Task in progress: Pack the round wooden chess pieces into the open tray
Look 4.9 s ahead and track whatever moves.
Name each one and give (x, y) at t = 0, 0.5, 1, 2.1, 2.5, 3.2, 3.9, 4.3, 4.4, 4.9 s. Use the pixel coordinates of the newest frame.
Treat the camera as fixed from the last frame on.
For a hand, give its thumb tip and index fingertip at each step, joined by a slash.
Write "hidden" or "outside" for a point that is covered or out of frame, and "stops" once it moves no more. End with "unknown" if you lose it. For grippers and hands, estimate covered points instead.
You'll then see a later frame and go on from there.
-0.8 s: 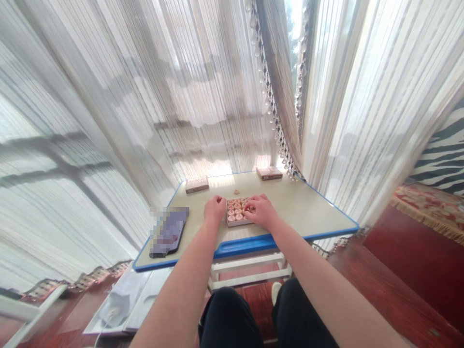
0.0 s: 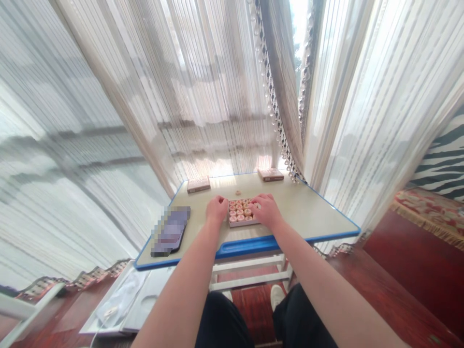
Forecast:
round wooden chess piece: (238, 192) (238, 192) (243, 194) (256, 190) (247, 204) (254, 216) stops
left hand: (224, 201)/(226, 204) (222, 196)/(224, 195) (222, 201)/(224, 200) stops
right hand: (251, 205)/(250, 206) (242, 188)/(239, 191) (241, 189)/(241, 198) (256, 191)/(255, 188) (247, 208)/(244, 204) (249, 219)/(248, 218) (248, 218)/(248, 218) (252, 215)/(250, 215) (253, 212)/(251, 210) (254, 205)/(253, 201)

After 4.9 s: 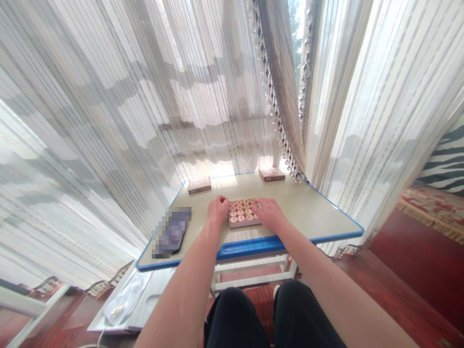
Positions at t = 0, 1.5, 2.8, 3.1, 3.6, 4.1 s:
right hand: (255, 206)/(254, 203) (250, 200)/(245, 202) (258, 194)/(256, 200) stops

